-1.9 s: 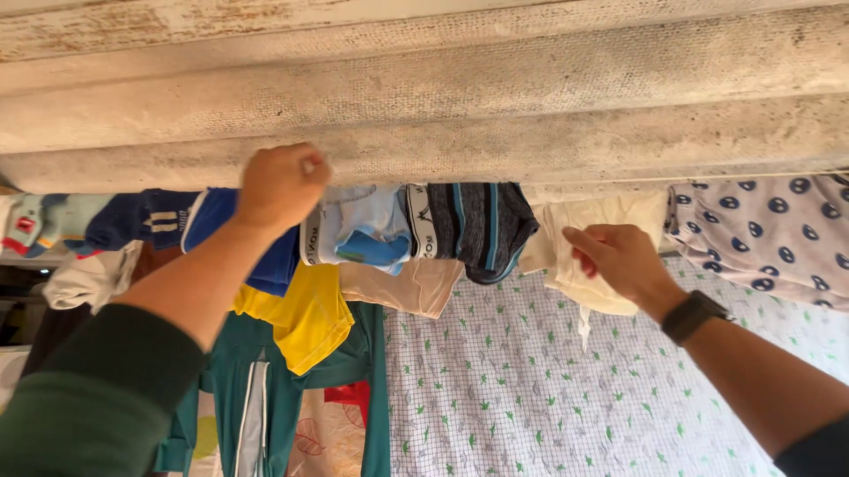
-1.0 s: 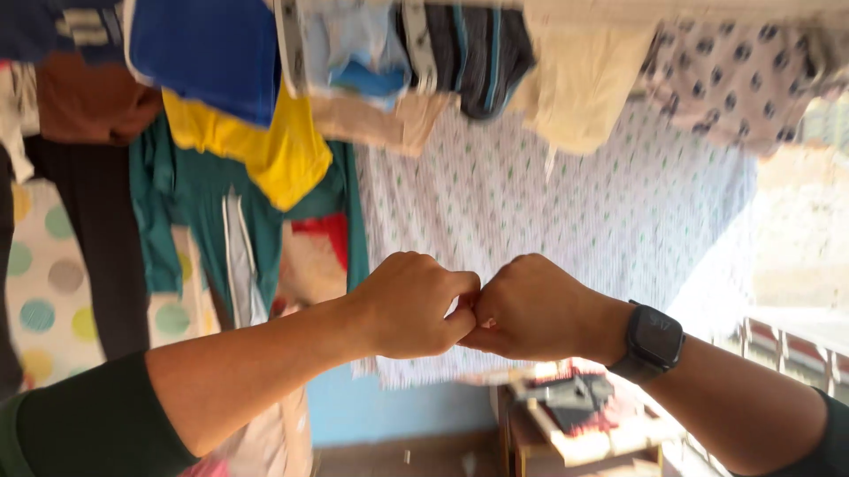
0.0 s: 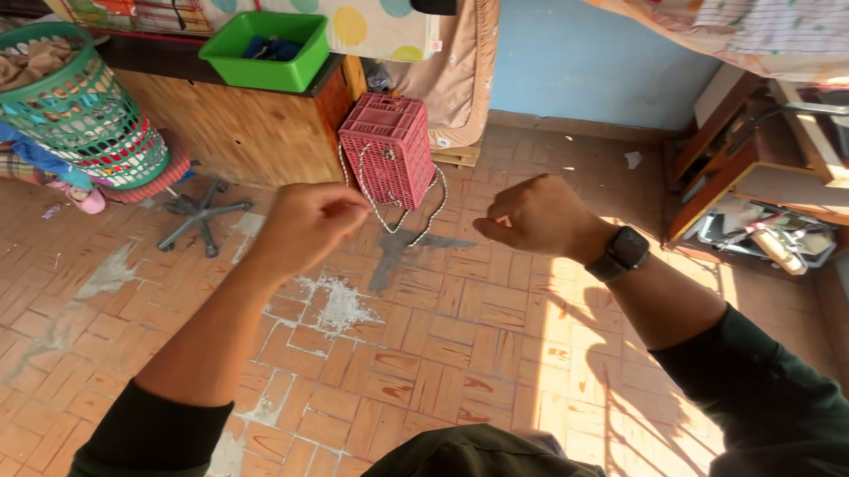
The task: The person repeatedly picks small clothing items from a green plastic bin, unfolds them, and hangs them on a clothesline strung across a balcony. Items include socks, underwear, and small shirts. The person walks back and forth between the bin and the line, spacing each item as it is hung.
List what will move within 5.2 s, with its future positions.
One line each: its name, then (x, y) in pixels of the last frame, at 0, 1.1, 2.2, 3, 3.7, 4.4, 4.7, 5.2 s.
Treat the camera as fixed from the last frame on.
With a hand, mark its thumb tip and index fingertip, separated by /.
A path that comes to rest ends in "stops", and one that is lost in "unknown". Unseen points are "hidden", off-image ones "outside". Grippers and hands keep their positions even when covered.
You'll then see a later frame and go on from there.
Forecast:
plain blue boxer briefs: (280, 50) (280, 50) (280, 50) (307, 39) (323, 44) (310, 41) (308, 44) (289, 32)
small white cloth: hidden hidden (286, 61) (286, 61) (286, 61) (286, 61) (287, 67) (251, 33)
gray socks with dark toes: hidden hidden (254, 7) (276, 24) (306, 54) (273, 71) (258, 80) hidden
left hand: (359, 214)/(372, 217) (283, 71)/(286, 69) (204, 68)/(207, 72) (281, 36)/(280, 46) (312, 59)/(314, 70) (261, 55)/(264, 57) (297, 80)/(301, 85) (232, 48)/(238, 47)
right hand: (477, 225)/(503, 228) (296, 70)/(292, 78) (293, 47)/(292, 48) (314, 43)/(314, 39) (336, 39)/(334, 41) (312, 32)/(321, 41) (311, 37)/(318, 43) (300, 34)/(296, 33)

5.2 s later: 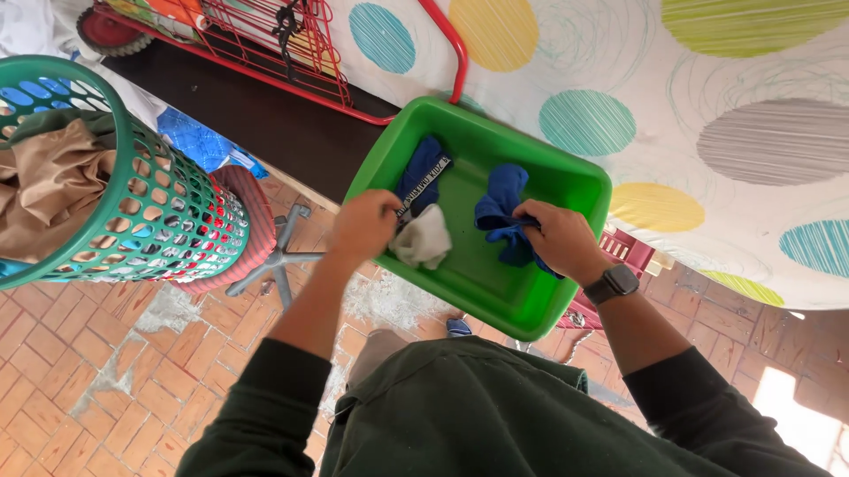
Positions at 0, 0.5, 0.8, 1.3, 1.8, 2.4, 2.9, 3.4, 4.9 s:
plain blue boxer briefs: (505, 215) (483, 262) (446, 390) outside outside outside outside hidden hidden
left hand: (391, 214)/(399, 208) (448, 279)/(431, 220) (391, 301)/(401, 289) (432, 448)/(438, 434) outside outside outside unknown
right hand: (527, 230)/(518, 219) (498, 256)/(498, 253) (501, 346)/(485, 346) (568, 459)/(558, 437) outside outside outside unknown

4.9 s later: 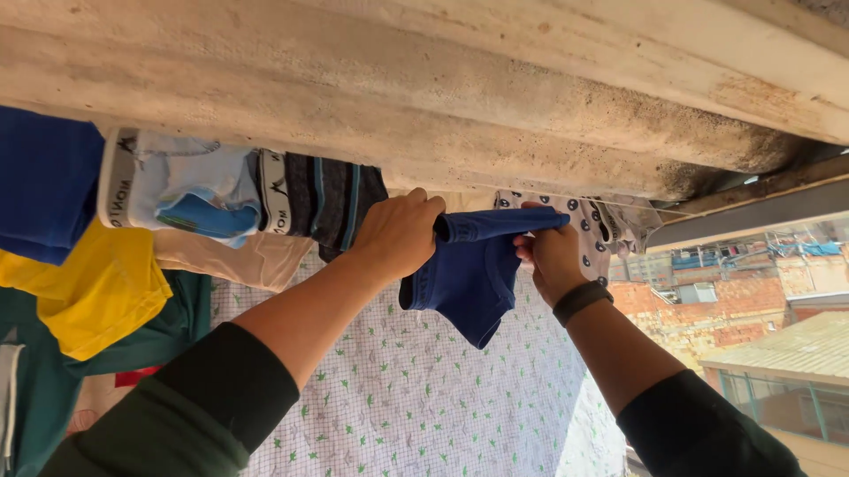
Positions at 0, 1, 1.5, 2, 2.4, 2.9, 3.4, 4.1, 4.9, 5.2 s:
plain blue boxer briefs: (471, 269) (507, 201) (523, 217) (537, 220) (545, 214) (591, 229) (591, 229) hidden hidden hidden
left hand: (431, 226)/(440, 212) (444, 155)/(450, 142) (452, 143)/(446, 152) (475, 174)/(467, 165) (471, 157)/(461, 157) (349, 159)/(334, 181) (430, 413)/(411, 445) unknown
right hand: (533, 222)/(522, 210) (542, 183)/(534, 157) (531, 181)/(520, 184) (521, 202)/(522, 193) (522, 219)/(516, 209) (554, 267)/(579, 291) outside outside outside unknown

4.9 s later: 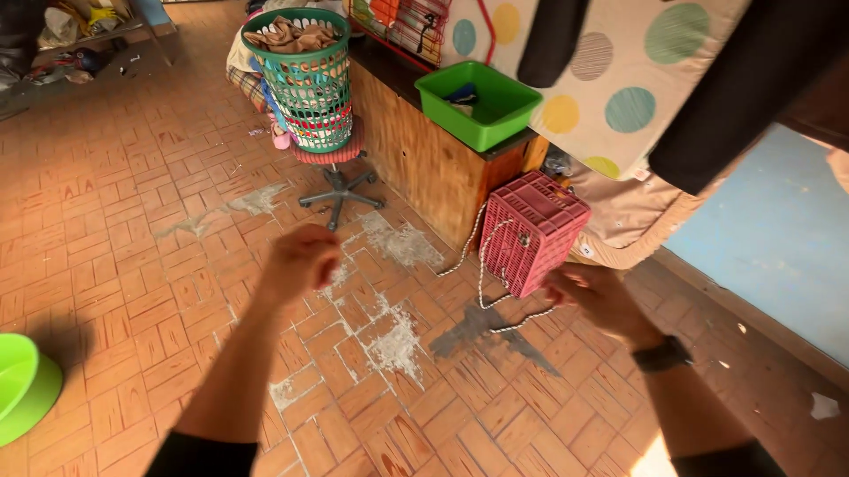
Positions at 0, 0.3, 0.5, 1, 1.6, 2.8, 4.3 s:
small white cloth: (463, 109) (463, 109) (463, 109) (463, 109) (454, 113) (498, 101) (509, 318)
gray socks with dark toes: hidden hidden hidden hidden (435, 89) (411, 53) (454, 267)
left hand: (336, 245)/(338, 243) (398, 210)/(406, 210) (385, 191)/(392, 191) (359, 131)/(356, 130) (415, 106)/(419, 108) (413, 57)/(410, 58) (456, 280)/(482, 253)
right hand: (551, 274)/(543, 288) (416, 212)/(414, 222) (408, 193)/(404, 205) (488, 150)/(483, 157) (457, 122)/(461, 122) (489, 103)/(484, 104) (529, 302)/(516, 300)

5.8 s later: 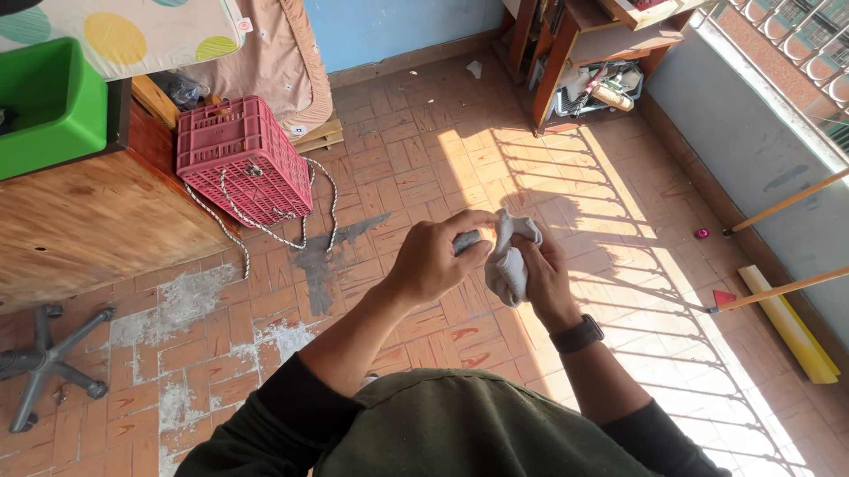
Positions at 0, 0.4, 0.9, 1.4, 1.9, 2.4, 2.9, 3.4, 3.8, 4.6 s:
small white cloth: (509, 260) (570, 268) (663, 217) (754, 165) (806, 152) outside outside (844, 152) (830, 154) outside
gray socks with dark toes: (466, 242) (518, 244) (609, 190) (709, 142) (767, 129) (819, 166) (825, 176) (702, 182) (719, 176) outside
left hand: (483, 243)/(495, 219) (540, 201)/(553, 189) (679, 153)/(684, 149) (770, 104)/(763, 113) (818, 91)/(804, 100) outside/(847, 111) (845, 138)/(844, 139) (722, 156)/(715, 159) (734, 154)/(722, 131) outside
right hand: (516, 236)/(512, 243) (576, 249)/(568, 244) (674, 197)/(666, 187) (766, 152)/(756, 139) (810, 141)/(802, 124) outside/(844, 127) outside/(843, 132) outside/(838, 125) (839, 140)/(825, 128) outside

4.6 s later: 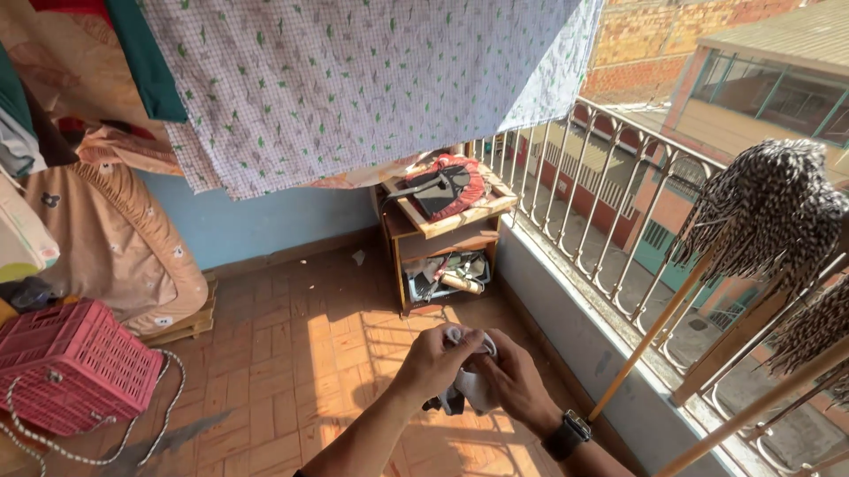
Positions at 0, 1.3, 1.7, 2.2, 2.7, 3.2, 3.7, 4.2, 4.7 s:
small white cloth: (474, 372) (545, 40) outside outside outside outside outside outside outside
gray socks with dark toes: (447, 399) (491, 6) outside outside outside outside outside outside outside
left hand: (482, 332)/(474, 344) outside outside outside outside outside outside outside outside
right hand: (472, 349)/(469, 353) outside outside outside outside outside outside outside outside

